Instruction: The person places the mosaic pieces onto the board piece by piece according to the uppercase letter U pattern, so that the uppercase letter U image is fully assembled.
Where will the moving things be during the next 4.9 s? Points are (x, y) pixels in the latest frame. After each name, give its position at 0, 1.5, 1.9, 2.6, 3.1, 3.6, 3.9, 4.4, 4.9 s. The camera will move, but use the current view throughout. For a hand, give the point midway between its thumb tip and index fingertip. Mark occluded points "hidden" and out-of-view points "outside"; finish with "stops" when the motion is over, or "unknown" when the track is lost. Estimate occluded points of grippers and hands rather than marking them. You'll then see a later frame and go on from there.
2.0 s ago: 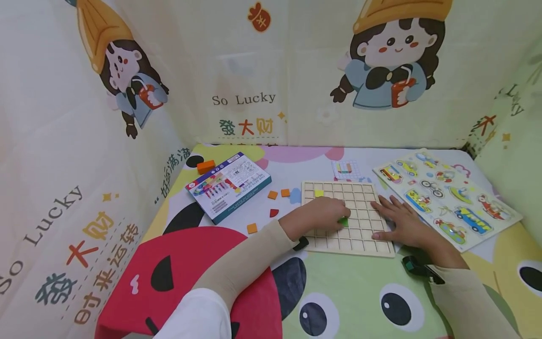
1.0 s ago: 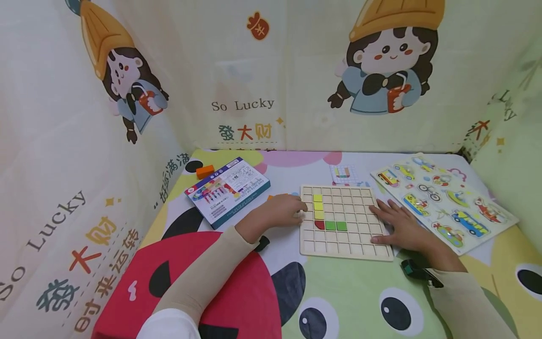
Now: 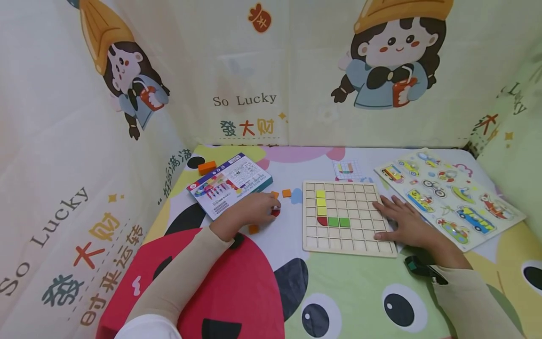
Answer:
red quarter-circle tile: (276, 213) (293, 211) (305, 211) (329, 214) (341, 217) (352, 221) (355, 224) stops
left hand: (278, 218) (295, 216) (308, 215) (331, 219) (343, 222) (356, 227) stops

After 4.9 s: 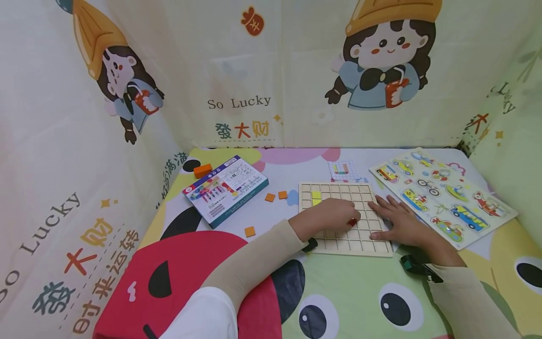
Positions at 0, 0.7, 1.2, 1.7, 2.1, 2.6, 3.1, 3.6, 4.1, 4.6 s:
left hand: (356, 228) (352, 227) (333, 223) (309, 219) (292, 214) (273, 220) (264, 227) (257, 231) (251, 233) (251, 235)

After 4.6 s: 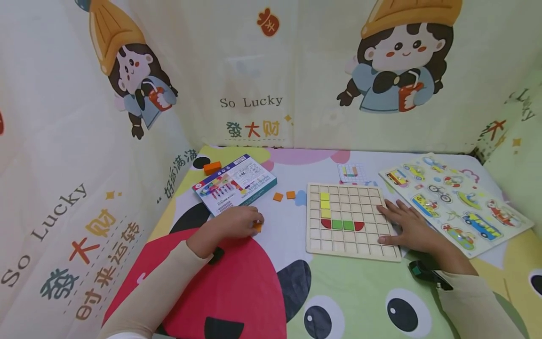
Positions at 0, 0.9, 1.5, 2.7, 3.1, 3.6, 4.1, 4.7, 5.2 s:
orange square tile: (257, 227) (262, 225) (271, 225) (325, 213) (336, 212) (349, 212) (357, 213) stops
left hand: (259, 234) (263, 233) (271, 231) (327, 216) (340, 216) (352, 215) (360, 217) stops

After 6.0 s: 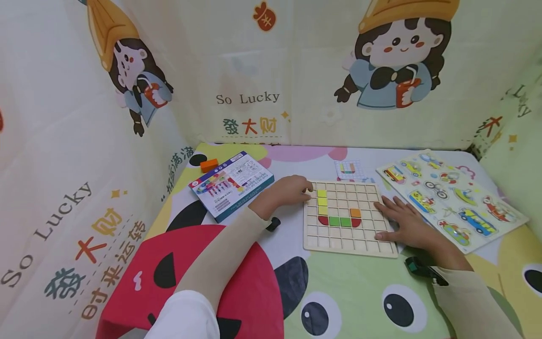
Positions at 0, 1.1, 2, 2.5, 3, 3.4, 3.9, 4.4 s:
orange square tile: hidden (277, 193) (275, 199) (279, 196) (279, 200) (282, 200) (293, 198) (314, 194)
left hand: (311, 196) (282, 198) (277, 202) (282, 202) (280, 203) (284, 203) (296, 202) (317, 198)

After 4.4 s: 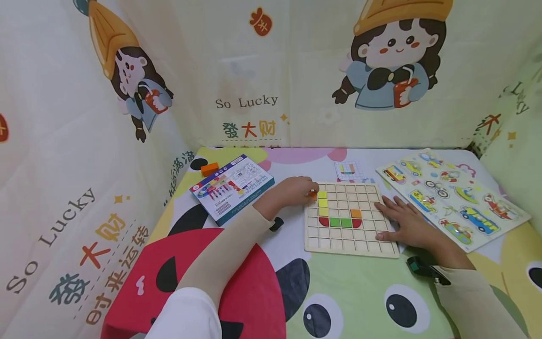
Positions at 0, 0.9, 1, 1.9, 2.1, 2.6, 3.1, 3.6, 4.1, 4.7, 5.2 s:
orange square tile: (313, 195) (351, 199) (355, 201) (356, 206) stops
orange square tile: (288, 194) (288, 194) (288, 194) (288, 194) (288, 194) (288, 194) (288, 194) (289, 193) (289, 193) (292, 191) (313, 189)
left hand: (316, 199) (356, 204) (358, 204) (362, 208) (361, 207) (341, 200) (321, 198) (300, 196) (292, 197) (295, 194) (316, 192)

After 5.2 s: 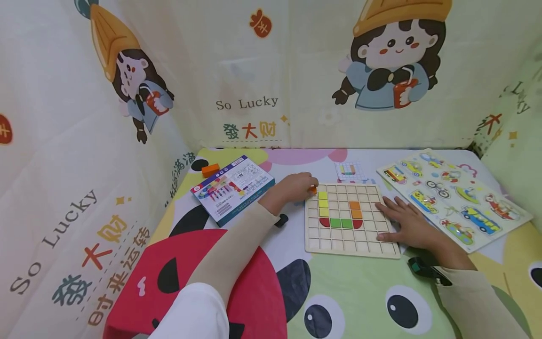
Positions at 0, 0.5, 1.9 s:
orange square tile: (313, 189) (337, 192) (355, 196)
left hand: (317, 193) (341, 195) (359, 199)

